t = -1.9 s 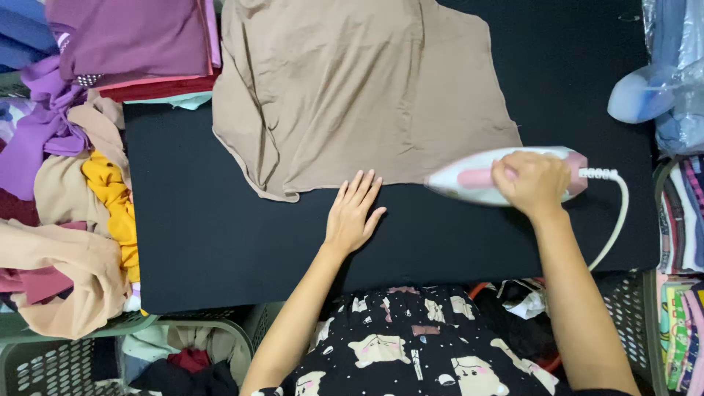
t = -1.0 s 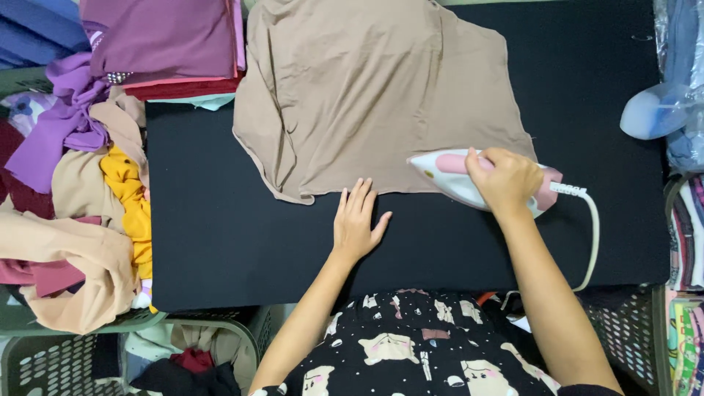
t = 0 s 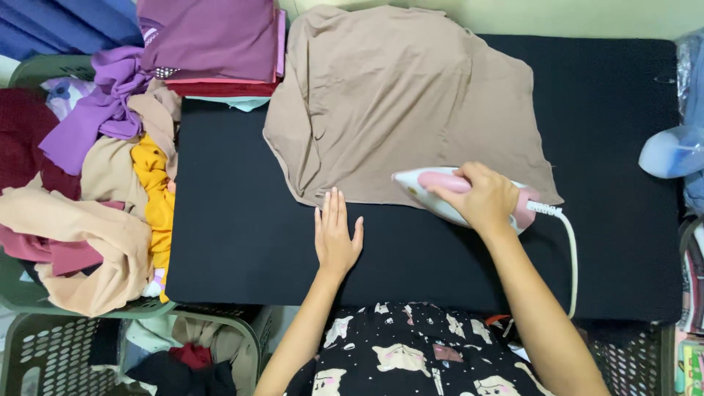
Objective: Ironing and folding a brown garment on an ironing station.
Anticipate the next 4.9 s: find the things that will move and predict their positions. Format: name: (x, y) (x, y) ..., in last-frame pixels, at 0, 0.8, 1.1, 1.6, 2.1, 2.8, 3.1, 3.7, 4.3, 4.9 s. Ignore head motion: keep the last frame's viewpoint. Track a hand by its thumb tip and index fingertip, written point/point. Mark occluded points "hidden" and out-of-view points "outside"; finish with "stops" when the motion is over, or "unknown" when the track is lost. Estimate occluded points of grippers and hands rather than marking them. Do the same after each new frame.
pink and white iron: (466, 198) (449, 203) (457, 202) (407, 199) (402, 191) (400, 189) (401, 190) (411, 190) (428, 188) (468, 193)
left hand: (359, 219)/(339, 193) (324, 187)/(308, 194) (309, 186)/(300, 185) (308, 186)/(296, 178) (307, 186)/(298, 180) (306, 187)/(298, 181) (307, 186)/(298, 181) (306, 187)/(297, 181) (307, 188)/(291, 179) (368, 207)/(365, 180)
right hand: (432, 188)/(460, 179) (419, 208)/(442, 194) (427, 213)/(451, 199) (369, 204)/(395, 193) (356, 196)/(384, 185) (355, 200)/(383, 187) (356, 199)/(386, 188) (365, 197)/(393, 186) (382, 190)/(410, 182) (422, 202)/(450, 191)

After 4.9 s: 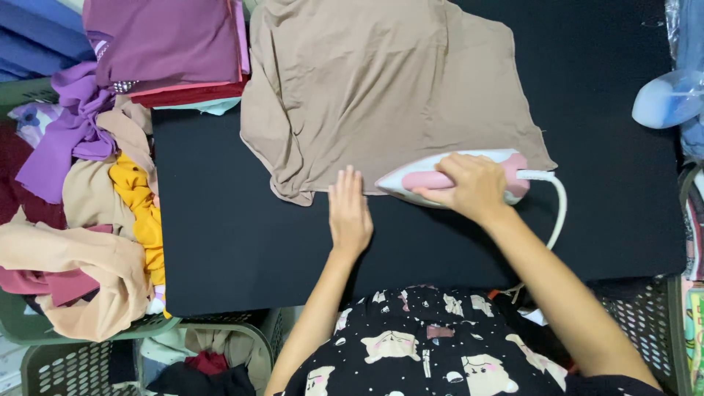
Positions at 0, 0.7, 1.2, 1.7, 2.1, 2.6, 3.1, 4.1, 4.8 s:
pink and white iron: (454, 178) (521, 174) (507, 169) (477, 181) (609, 197) (639, 192) stops
brown garment: (385, 95) (385, 95) (385, 95) (385, 95) (382, 98) (387, 96) (389, 97) outside (424, 78)
left hand: (363, 200)/(357, 172) (392, 210)/(379, 176) (392, 208)/(374, 176) (380, 206)/(366, 181) (358, 200)/(358, 192) (421, 195)/(424, 188) (335, 159)/(321, 167) outside (290, 163)/(292, 165)
right hand: (416, 189)/(443, 174) (485, 167)/(514, 157) (465, 163)/(494, 154) (433, 193)/(458, 178) (598, 158)/(630, 166) (434, 191)/(409, 190) (488, 168)/(445, 154) outside (518, 141)/(526, 135)

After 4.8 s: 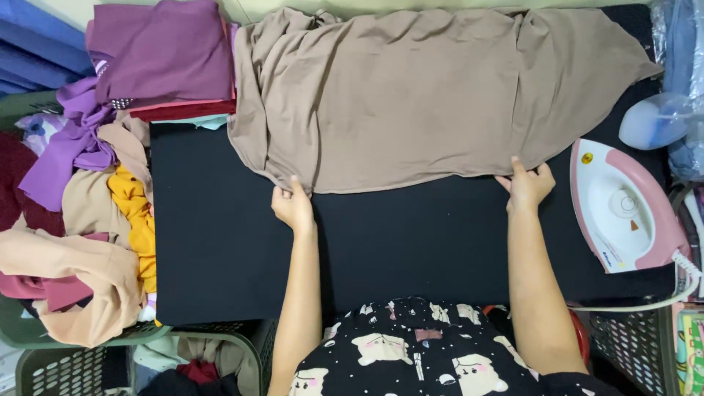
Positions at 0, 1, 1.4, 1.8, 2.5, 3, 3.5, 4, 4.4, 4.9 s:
pink and white iron: (625, 207) (618, 206) (572, 197) (545, 191) (518, 180) (494, 177) (462, 180) (439, 178) (424, 179) (412, 179)
left hand: (293, 176)/(295, 178) (414, 216)/(408, 185) (413, 215)/(408, 187) (411, 215)/(408, 188) (415, 217)/(411, 189) (384, 216)/(373, 192) (355, 208)/(337, 193) (319, 203)/(317, 194) (318, 200)/(319, 196) (313, 196)/(308, 194)
right hand: (515, 158)/(522, 152) (634, 174)/(651, 186) (563, 169)/(586, 175) (526, 175)/(554, 172) (495, 175)/(522, 166) (463, 168)/(493, 161) (436, 180)/(464, 170) (408, 171)/(434, 160) (394, 175)/(425, 163) (382, 180)/(408, 168)

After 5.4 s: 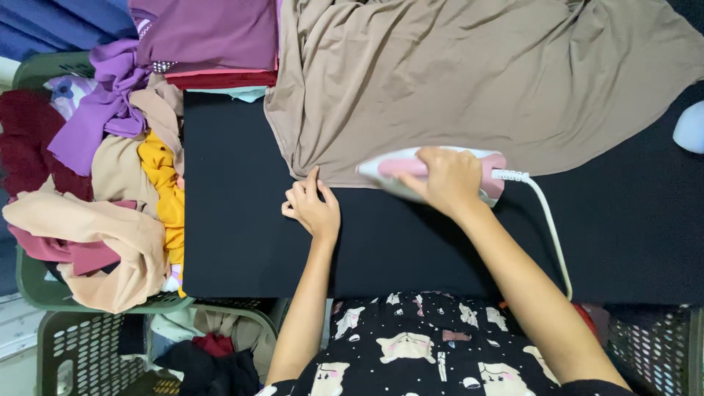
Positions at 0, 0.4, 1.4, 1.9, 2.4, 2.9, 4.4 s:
pink and white iron: (433, 176) (421, 180) (397, 180) (401, 176) (426, 177) (527, 181) (570, 170)
left hand: (321, 183)/(316, 169) (317, 183)/(303, 166) (306, 192)/(303, 168) (306, 193)/(304, 169) (332, 195)/(328, 170) (404, 209)/(390, 172) (377, 193)/(376, 189)
right hand: (398, 175)/(425, 164) (385, 182)/(400, 163) (357, 193)/(372, 171) (361, 187)/(376, 166) (388, 188)/(404, 170) (496, 175)/(516, 163) (541, 162)/(563, 144)

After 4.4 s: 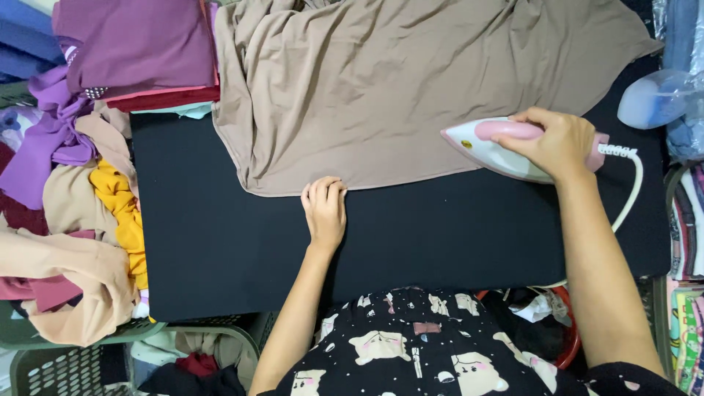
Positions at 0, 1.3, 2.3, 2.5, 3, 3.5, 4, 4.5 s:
pink and white iron: (526, 148) (464, 158) (412, 166) (407, 166) (392, 176) (384, 168) (470, 152) (484, 170)
left hand: (345, 191)/(343, 187) (345, 195)/(342, 176) (334, 199)/(318, 175) (326, 201)/(318, 177) (310, 205)/(305, 180) (308, 204)/(302, 181) (310, 200)/(304, 182) (315, 191)/(312, 187)
right hand: (498, 143)/(516, 124) (437, 160)/(453, 141) (388, 169)/(402, 152) (378, 172)/(393, 153) (366, 188)/(379, 168) (351, 175)/(369, 156) (439, 154)/(455, 134) (457, 169)/(474, 149)

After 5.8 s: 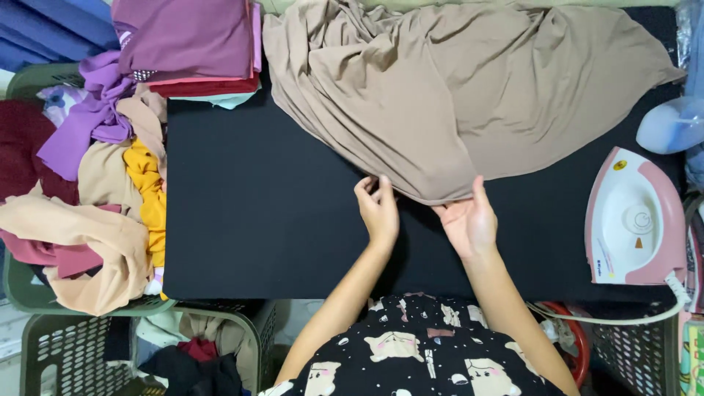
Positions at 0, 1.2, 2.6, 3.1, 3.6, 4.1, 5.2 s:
pink and white iron: (634, 220) (634, 220) (634, 220) (629, 210) (550, 213) (520, 190) (466, 171)
brown garment: (445, 93) outside (408, 80) stops
left hand: (385, 176)/(382, 171) outside (388, 188)/(382, 166) (468, 197)/(474, 170) (450, 214)/(455, 184) (413, 221)/(397, 187) (293, 166)/(290, 171)
right hand: (480, 176)/(449, 161) outside (523, 185)/(525, 179) (639, 205)/(664, 191) (533, 202)/(548, 181) (496, 181)/(520, 175) (437, 166)/(463, 156)

